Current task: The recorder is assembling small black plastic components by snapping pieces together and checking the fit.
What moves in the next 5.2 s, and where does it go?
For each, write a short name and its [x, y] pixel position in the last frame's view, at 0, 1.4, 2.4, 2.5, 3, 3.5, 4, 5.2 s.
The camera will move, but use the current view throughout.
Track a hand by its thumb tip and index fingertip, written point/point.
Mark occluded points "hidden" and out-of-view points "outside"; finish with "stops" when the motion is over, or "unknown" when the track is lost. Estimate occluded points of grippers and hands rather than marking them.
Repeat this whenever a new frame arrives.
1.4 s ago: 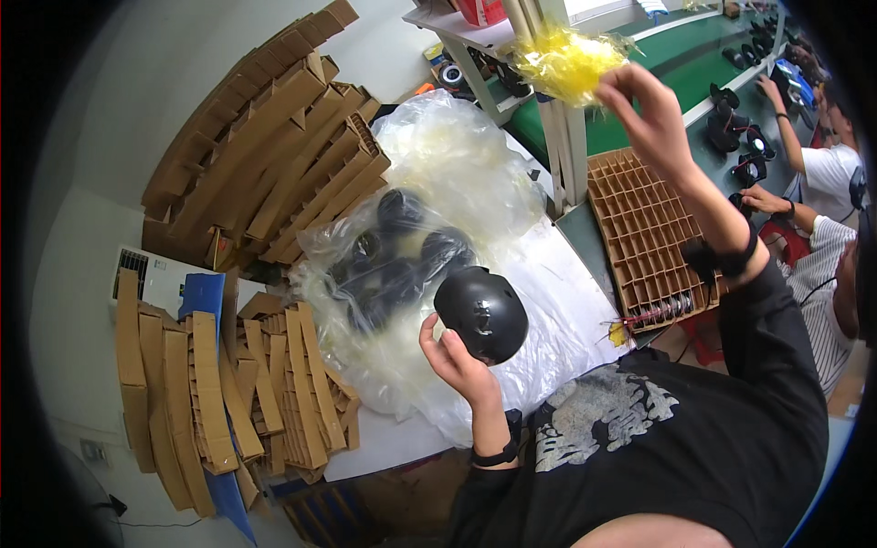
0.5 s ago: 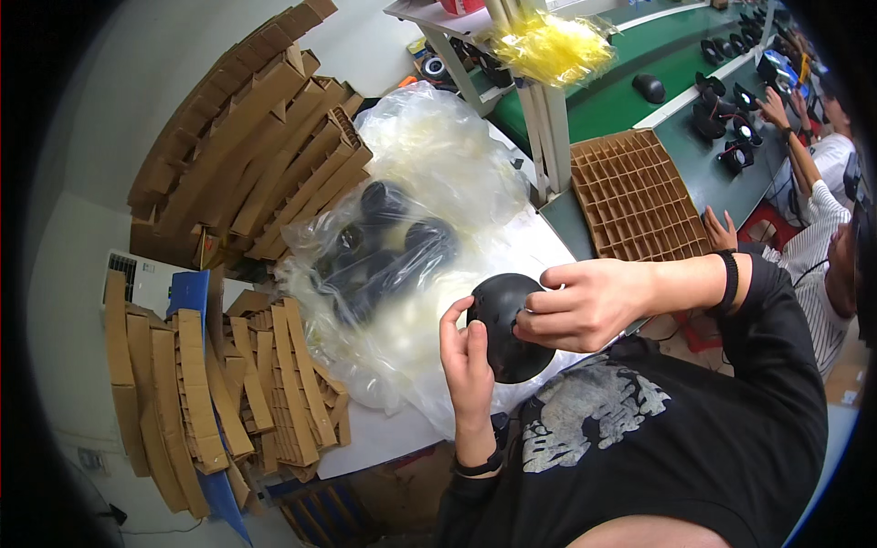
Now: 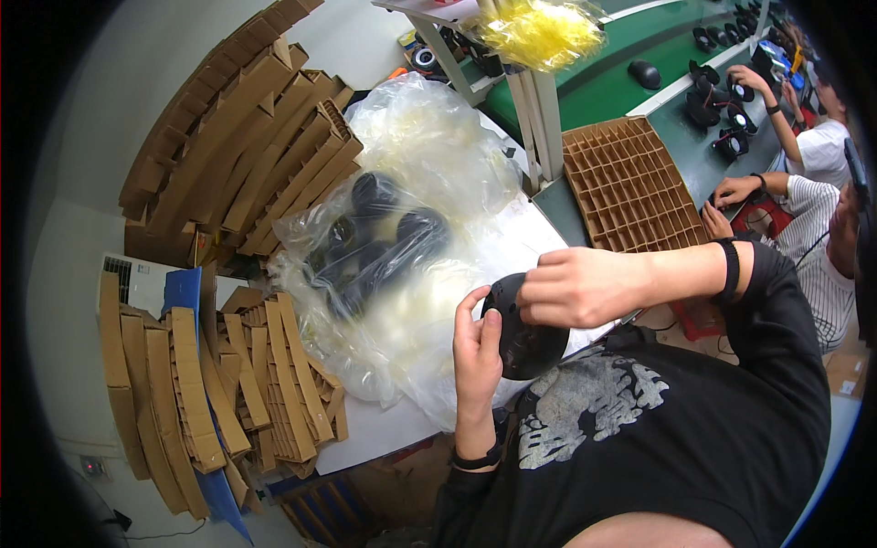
black plastic half shell with vent holes: [521, 336] [580, 404] [579, 399] [579, 401] [580, 403] [584, 418] [579, 414] [502, 349]
black plastic half shell: [514, 295] [593, 367] [590, 341] [588, 343] [591, 379] [591, 402] [585, 399] [538, 337]
left hand: [492, 310]/[488, 289] [545, 356]/[564, 345] [553, 334]/[568, 317] [553, 336]/[570, 320] [557, 338]/[573, 321] [569, 350]/[583, 333] [572, 342]/[584, 322] [457, 303]/[488, 288]
right hand: [551, 321]/[541, 307] [621, 382]/[579, 342] [600, 375]/[574, 342] [597, 375]/[577, 350] [591, 371]/[586, 356] [597, 392]/[596, 379] [603, 388]/[600, 373] [599, 29]/[629, 37]

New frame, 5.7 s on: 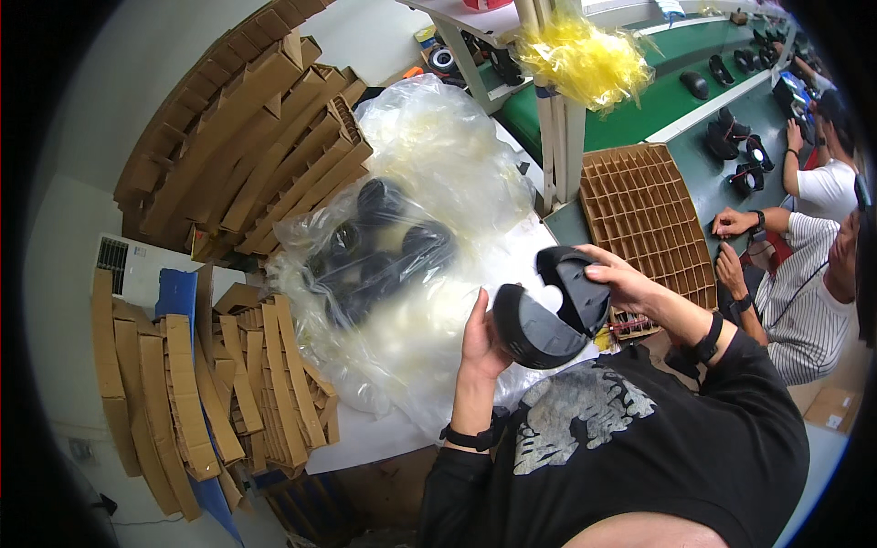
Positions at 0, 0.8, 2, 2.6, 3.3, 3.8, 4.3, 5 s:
black plastic half shell with vent holes: [532, 332] [633, 247] [730, 230] stops
black plastic half shell: [575, 285] [686, 288] [671, 143] [610, 108] [624, 111] [645, 117] stops
black plastic half shell with vent holes: [429, 247] [429, 247] [429, 247] [429, 247] [429, 247] [436, 260] [482, 378] [489, 385]
black plastic half shell: [432, 242] [432, 242] [432, 242] [432, 242] [432, 242] [438, 254] [488, 372] [489, 369]
left hand: [477, 291]/[514, 283] [611, 212]/[631, 218] [643, 229]/[640, 219] [575, 279]/[552, 256] [456, 301]/[434, 288] [470, 277]/[442, 263] [486, 375]/[467, 372] [476, 389]/[466, 367]
right hand: [588, 272]/[566, 257] [700, 287]/[681, 282] [691, 134]/[684, 132] [615, 107]/[615, 112] [594, 200]/[593, 202] [792, 432]/[794, 421] [623, 445]/[644, 422] [541, 373]/[521, 352]

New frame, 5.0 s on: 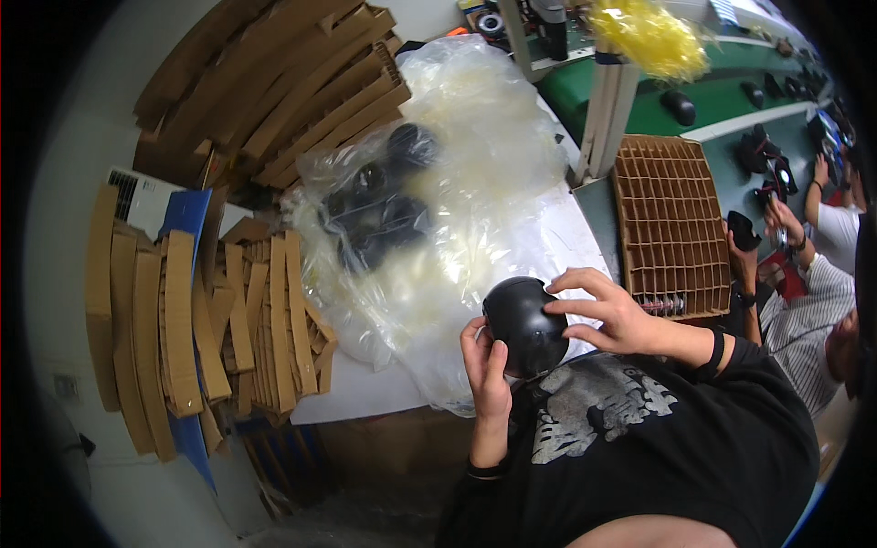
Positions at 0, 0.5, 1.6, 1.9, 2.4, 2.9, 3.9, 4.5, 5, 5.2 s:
black plastic half shell with vent holes: [523, 329] [572, 303] [573, 337] [574, 348] [576, 353] [581, 338] [547, 291] [558, 341] [573, 344] [575, 334]
black plastic half shell: [525, 312] [575, 295] [573, 324] [573, 335] [578, 348] [585, 336] [552, 287] [559, 324] [574, 329] [579, 322]
left hand: [496, 342]/[486, 318] [544, 323]/[518, 279] [551, 327]/[544, 288] [553, 331]/[550, 293] [558, 322]/[560, 298] [556, 308]/[558, 287] [501, 289]/[503, 257] [531, 313]/[536, 289] [557, 315]/[556, 292] [559, 312]/[559, 289]
right hand: [568, 331]/[552, 305] [575, 347]/[572, 264] [583, 348]/[581, 333] [582, 355]/[578, 342] [584, 340]/[588, 334] [622, 266]/[605, 279] [634, 254]/[621, 240] [588, 349]/[580, 341] [601, 345]/[596, 336] [614, 350]/[611, 342]

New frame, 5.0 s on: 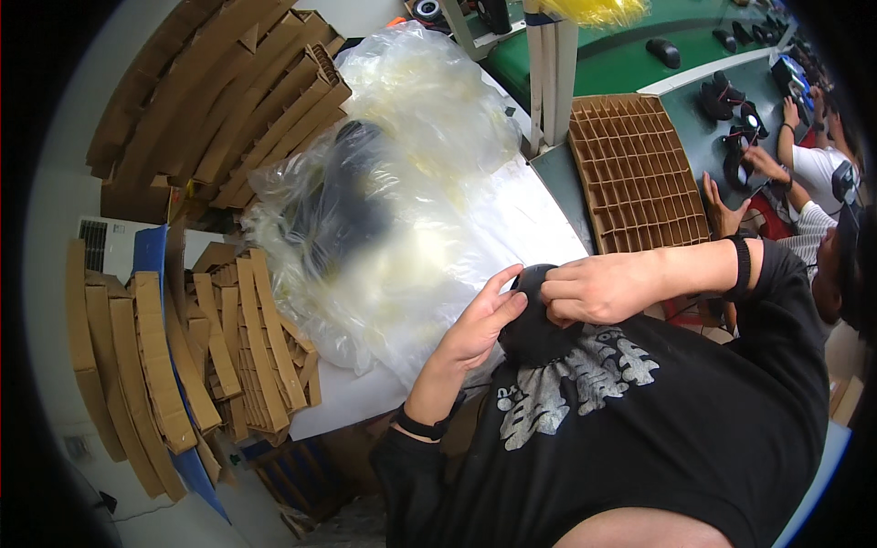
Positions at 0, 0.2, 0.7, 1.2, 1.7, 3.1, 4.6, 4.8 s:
black plastic half shell: [534, 308] [541, 297] [538, 286] [536, 285] [537, 289] [555, 291] [563, 309] [551, 297]
left hand: [522, 294]/[521, 269] [523, 290]/[523, 266] [514, 289]/[518, 267] [509, 286]/[516, 267] [513, 285]/[520, 268] [530, 300]/[531, 274] [526, 303]/[533, 285] [509, 290]/[518, 269]
right hand: [572, 319]/[565, 311] [588, 324]/[583, 315] [568, 324]/[557, 313] [561, 320]/[552, 301] [562, 317]/[564, 304] [584, 333]/[580, 321] [650, 15]/[642, 11] outside

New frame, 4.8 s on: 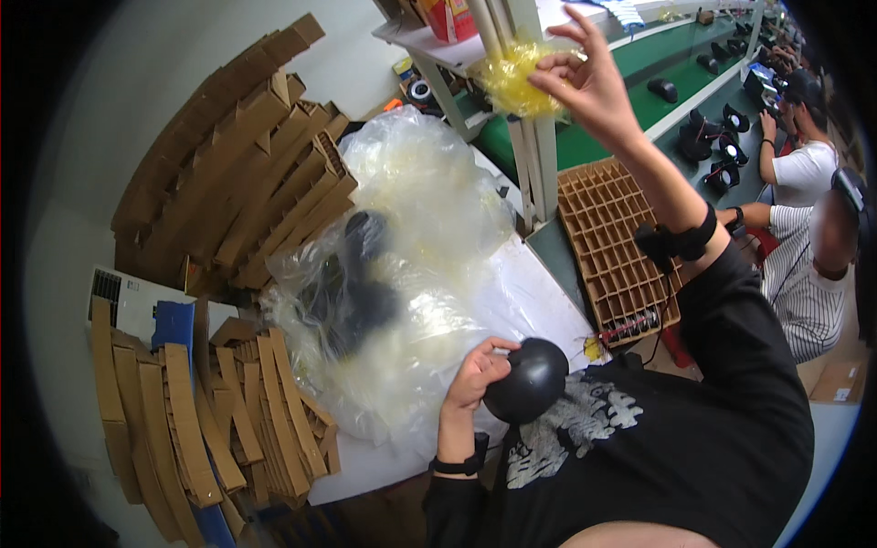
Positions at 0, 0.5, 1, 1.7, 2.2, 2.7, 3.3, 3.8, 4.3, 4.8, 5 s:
black plastic half shell with vent holes: [525, 381] [520, 395] [550, 261] [681, 206] stops
black plastic half shell: [533, 375] [536, 345] [663, 322] [643, 263] [610, 141] [605, 139] [597, 135] stops
taped black plastic dome housing: [373, 304] [373, 304] [373, 304] [373, 304] [373, 304] [373, 304] [373, 304] [418, 332] [493, 396] [514, 380] [524, 382]
left hand: [508, 366]/[515, 345] [455, 341]/[512, 327] [517, 256]/[535, 244] [598, 286]/[597, 270] [572, 144]/[554, 126] [585, 247]/[522, 197] [420, 337]/[397, 324] [422, 329]/[402, 328] [474, 402]/[464, 383] [496, 383]/[479, 358] [507, 380]/[495, 352]
right hand: [539, 75]/[558, 19] [569, 372]/[529, 309] [651, 333]/[634, 319] [636, 263]/[612, 272] [614, 135]/[607, 142] [622, 150]/[617, 154] [575, 238]/[572, 233] [552, 344]/[546, 332] [527, 407]/[500, 356] [541, 397]/[530, 386] [549, 403]/[540, 393]

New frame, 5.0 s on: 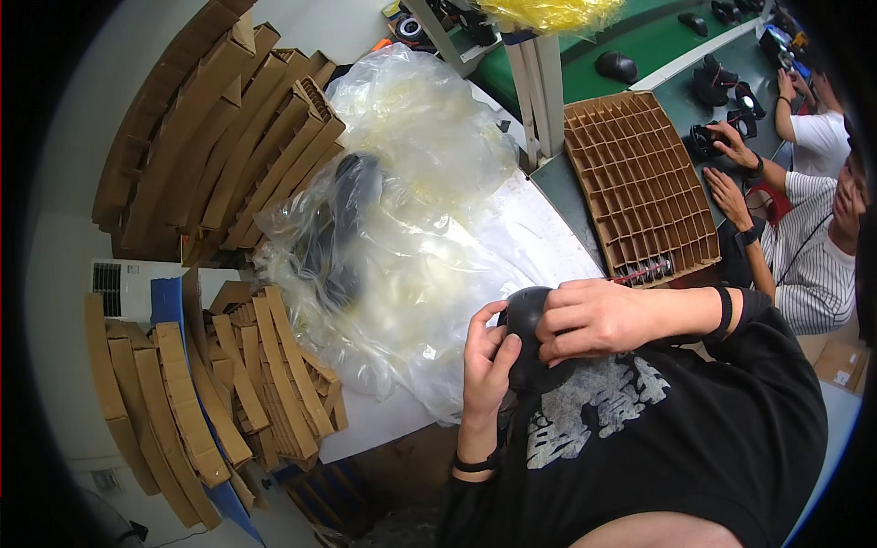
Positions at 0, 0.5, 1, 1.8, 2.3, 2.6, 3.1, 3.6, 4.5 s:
taped black plastic dome housing: [534, 340] [553, 334] [521, 315] [528, 334] [536, 345] [549, 348] [538, 336] stops
left hand: [515, 335]/[501, 302] [531, 316]/[533, 283] [470, 316]/[487, 280] [501, 312]/[501, 282] [520, 318]/[523, 291] [536, 319]/[540, 295] unknown
right hand: [562, 364]/[552, 353] [565, 301]/[564, 304] [663, 36]/[654, 26] [560, 344]/[538, 336] [568, 353]/[565, 341] [580, 350]/[576, 340] [569, 351]/[566, 335] [568, 338]/[560, 325] [598, 360]/[595, 345]

